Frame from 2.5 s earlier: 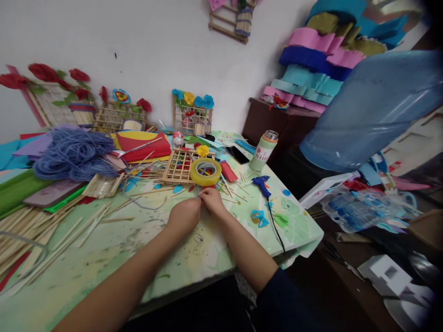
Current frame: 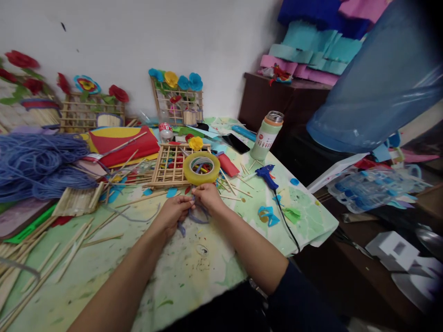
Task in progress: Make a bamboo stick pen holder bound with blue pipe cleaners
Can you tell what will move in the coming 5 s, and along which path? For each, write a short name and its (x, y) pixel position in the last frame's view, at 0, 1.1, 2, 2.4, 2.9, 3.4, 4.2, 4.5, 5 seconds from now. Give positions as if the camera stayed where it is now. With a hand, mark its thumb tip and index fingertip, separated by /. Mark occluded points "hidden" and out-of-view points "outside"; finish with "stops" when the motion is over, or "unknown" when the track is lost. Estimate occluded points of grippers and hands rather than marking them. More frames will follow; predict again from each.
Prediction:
left hand: (198, 202)/(194, 203) (198, 202)/(194, 206) (197, 203)/(194, 202) (197, 202)/(193, 200) (195, 202)/(191, 192) (197, 197)/(198, 194) stops
right hand: (191, 190)/(192, 196) (196, 192)/(196, 198) (200, 200)/(201, 206) (200, 188)/(202, 197) (201, 185)/(202, 200) (198, 189)/(198, 206) (197, 190)/(197, 206) (199, 187)/(198, 203) (195, 194)/(190, 195)

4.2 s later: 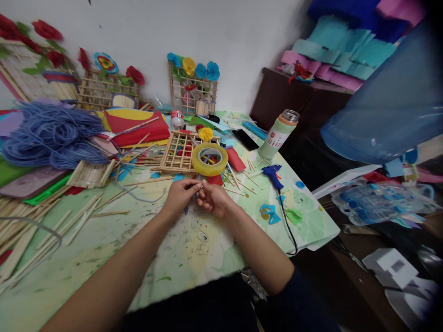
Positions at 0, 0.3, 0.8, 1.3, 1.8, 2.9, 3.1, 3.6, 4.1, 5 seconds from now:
left hand: (203, 185)/(203, 184) (202, 184)/(201, 185) (203, 184)/(201, 185) (203, 185)/(204, 182) (204, 186)/(201, 175) (211, 212)/(209, 217) (208, 202)/(205, 209) (202, 187)/(198, 188) (204, 191)/(200, 189) (201, 187)/(196, 186)
right hand: (204, 179)/(202, 195) (206, 177)/(204, 191) (201, 183)/(196, 183) (229, 167)/(228, 167) (203, 184)/(200, 184) (203, 187)/(204, 192) (203, 185)/(207, 190) (201, 190)/(203, 197) (204, 188)/(203, 193) (196, 193)/(202, 200)

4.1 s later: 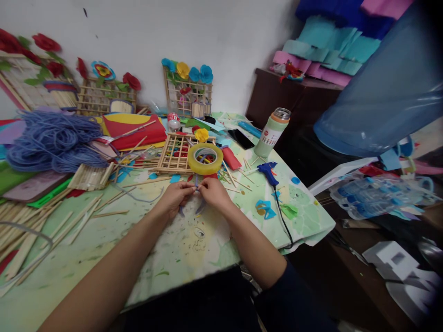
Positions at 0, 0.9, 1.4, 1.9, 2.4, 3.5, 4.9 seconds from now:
left hand: (199, 188)/(196, 188) (196, 185)/(192, 185) (198, 190)/(195, 186) (195, 192)/(196, 190) (207, 203)/(203, 211) (199, 190)/(197, 189) (195, 191)/(197, 190)
right hand: (200, 187)/(199, 191) (191, 191)/(198, 197) (198, 188)/(196, 189) (198, 189)/(198, 193) (200, 184)/(201, 189) (200, 187)/(202, 191) (198, 190)/(198, 194)

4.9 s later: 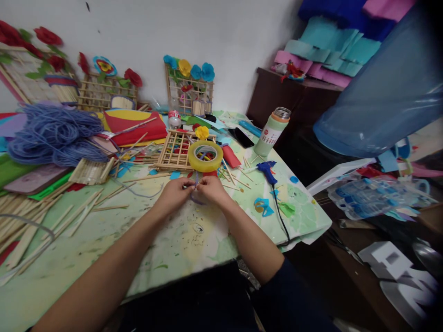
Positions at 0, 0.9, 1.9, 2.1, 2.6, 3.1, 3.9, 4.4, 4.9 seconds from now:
left hand: (194, 187)/(197, 187) (193, 176)/(192, 179) (200, 187)/(198, 187) (201, 189)/(197, 185) (200, 188)/(198, 183) (199, 188)/(199, 185) (199, 204)/(202, 202) (193, 178)/(193, 176) (200, 188)/(199, 189)
right hand: (197, 186)/(198, 190) (197, 182)/(199, 188) (195, 199)/(194, 202) (191, 197)/(195, 202) (196, 189)/(195, 191) (198, 186)/(197, 190) (198, 183)/(198, 187) (199, 179)/(202, 186) (198, 186)/(198, 190)

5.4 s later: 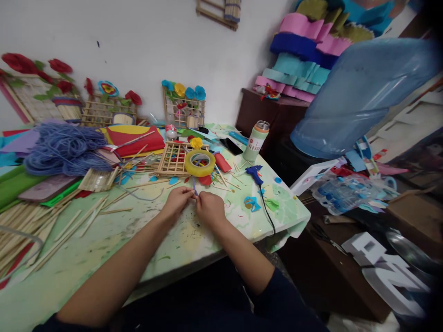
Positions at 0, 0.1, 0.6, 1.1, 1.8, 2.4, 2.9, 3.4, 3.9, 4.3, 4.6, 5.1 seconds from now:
left hand: (197, 192)/(195, 193) (197, 191)/(195, 193) (199, 193)/(196, 190) (197, 195)/(195, 191) (194, 194)/(193, 191) (193, 194)/(194, 193) (198, 199)/(197, 203) (192, 188)/(191, 189) (191, 196)/(192, 196) stops
right hand: (197, 197)/(199, 200) (196, 200)/(196, 200) (199, 190)/(198, 191) (194, 194)/(193, 196) (194, 188)/(190, 185) (193, 193)/(192, 198) (197, 191)/(196, 196) (193, 190)/(195, 194) (192, 193)/(193, 198) stops

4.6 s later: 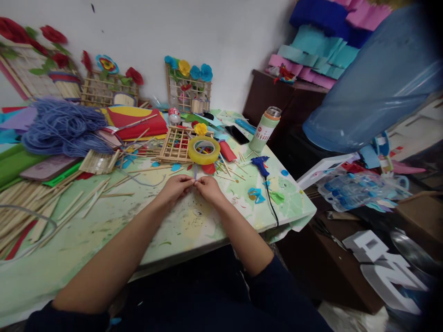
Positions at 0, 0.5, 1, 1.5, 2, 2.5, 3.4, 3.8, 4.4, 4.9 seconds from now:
left hand: (198, 181)/(195, 182) (197, 182)/(194, 184) (196, 181)/(194, 183) (195, 180)/(192, 180) (197, 183)/(194, 181) (196, 184)/(196, 184) (198, 184)/(199, 189) (200, 189)/(199, 192) (200, 179)/(194, 184) (197, 182)/(196, 185)

